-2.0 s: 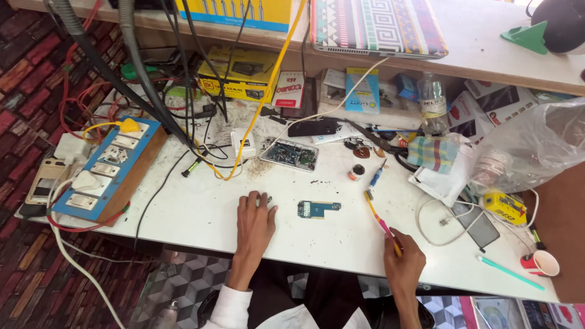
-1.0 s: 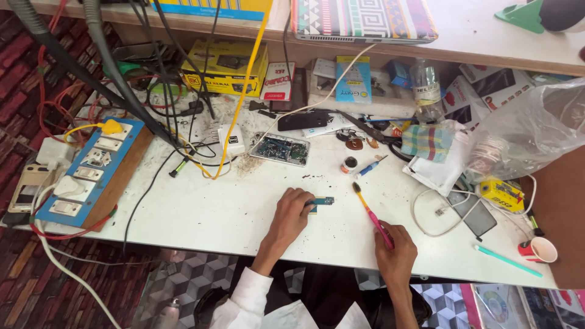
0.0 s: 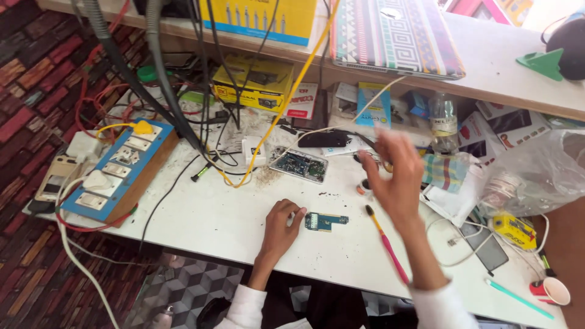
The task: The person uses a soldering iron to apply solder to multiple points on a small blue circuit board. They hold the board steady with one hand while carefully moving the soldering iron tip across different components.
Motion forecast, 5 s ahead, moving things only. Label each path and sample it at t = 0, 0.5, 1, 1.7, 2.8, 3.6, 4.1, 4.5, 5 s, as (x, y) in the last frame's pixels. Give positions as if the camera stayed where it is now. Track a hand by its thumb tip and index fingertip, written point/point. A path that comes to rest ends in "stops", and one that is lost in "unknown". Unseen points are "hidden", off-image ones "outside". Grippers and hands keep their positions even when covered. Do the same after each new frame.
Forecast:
small blue circuit board: (325, 221) (327, 218) (329, 218) (328, 214) (345, 213) stops
yellow soldering iron: hidden hidden hidden (467, 179) (496, 242) (466, 251) (392, 246) (397, 249) (396, 249)
small blue and white craft knife: (390, 185) (390, 185) (390, 185) (390, 185) (407, 181) (351, 172) (325, 197) stops
left hand: (305, 210)/(299, 214) (308, 207)/(304, 211) (309, 207)/(305, 210) (314, 217)/(313, 209) (395, 192)/(399, 190) (349, 171)/(347, 166) (327, 191)/(329, 193) stops
right hand: (362, 153)/(378, 133) (368, 11)/(386, 2) (402, 14)/(413, 16) (492, 190)/(476, 183) (514, 257)/(504, 264) (483, 261)/(469, 252) (400, 243)/(395, 242) (412, 245)/(405, 258) (412, 245)/(405, 258)

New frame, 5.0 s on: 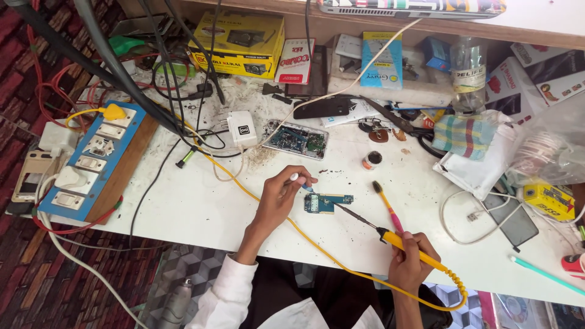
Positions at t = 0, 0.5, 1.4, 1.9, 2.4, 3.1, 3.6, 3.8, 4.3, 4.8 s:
yellow soldering iron: (391, 238) (390, 235) (388, 219) (383, 234) (392, 229) (395, 229) (389, 233) (390, 233) (389, 227) (388, 220)
left hand: (306, 179)/(311, 177) (309, 183)/(312, 178) (307, 183)/(310, 179) (309, 184)/(312, 180) (311, 189)/(314, 183) stops
right hand: (409, 233)/(400, 247) (406, 232)/(399, 244) (400, 211)/(397, 226) (396, 227)/(391, 239) (405, 222)/(399, 236) (396, 231)/(394, 221) (391, 230)/(388, 233) (392, 229)/(389, 233) (391, 223)/(390, 233) (390, 211)/(392, 227)

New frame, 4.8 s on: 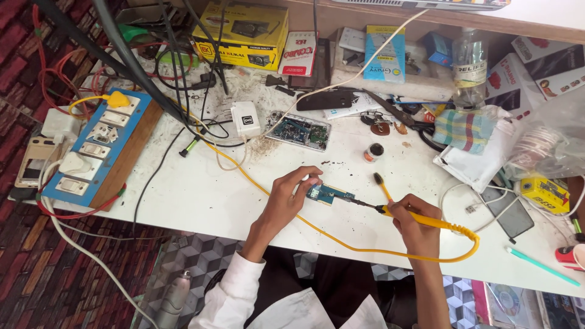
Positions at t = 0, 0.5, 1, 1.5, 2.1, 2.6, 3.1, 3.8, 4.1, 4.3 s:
right hand: (392, 203)/(394, 218) (389, 203)/(388, 208) (390, 200)/(389, 206) (389, 201)/(388, 205) (393, 195)/(393, 210) (393, 208)/(396, 221) (393, 208)/(395, 222) (385, 207)/(389, 213) (387, 202)/(394, 216) (385, 205)/(392, 216)

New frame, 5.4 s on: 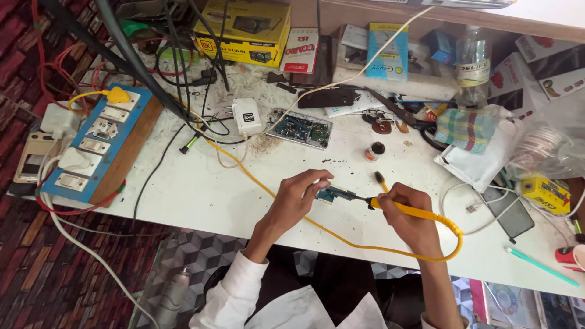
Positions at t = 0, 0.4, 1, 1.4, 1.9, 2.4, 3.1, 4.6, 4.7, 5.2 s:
yellow soldering iron: (379, 204) (393, 211) (380, 218) (376, 218) (389, 217) (390, 220) (382, 222) (389, 223) stops
small blue and white craft knife: (319, 182) (319, 184) (312, 180) (303, 159) (302, 174) (301, 178) (301, 179) (313, 184) stops
left hand: (324, 183)/(331, 174) (325, 185)/(331, 177) (317, 180)/(323, 171) (306, 158)/(310, 150) (305, 173)/(309, 163) (304, 178)/(308, 168) (304, 177)/(307, 169) (318, 184)/(322, 175) stops
right hand: (382, 197)/(387, 211) (398, 204)/(400, 216) (382, 211)/(385, 222) (377, 212)/(381, 223) (391, 212)/(392, 222) (393, 215)/(394, 226) (383, 218)/(384, 227) (391, 216)/(395, 230) stops

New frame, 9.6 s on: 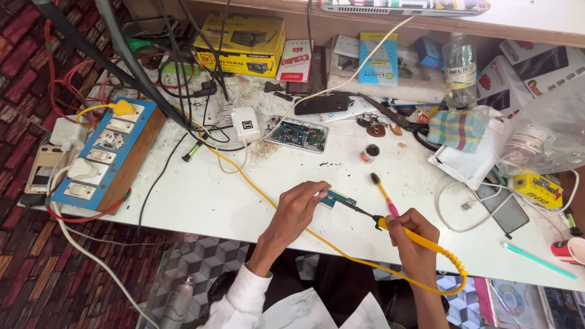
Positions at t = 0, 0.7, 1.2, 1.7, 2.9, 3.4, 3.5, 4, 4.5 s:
yellow soldering iron: (387, 224) (383, 218) (380, 212) (379, 210) (376, 207) (374, 206) (373, 206) (391, 208) (380, 213)
right hand: (390, 217)/(394, 230) (386, 211)/(390, 226) (377, 207)/(387, 216) (380, 203)/(389, 215) (375, 200)/(386, 210) (369, 203)/(379, 210) (367, 204)/(378, 210) (390, 203)/(398, 214) (382, 208)/(389, 219)

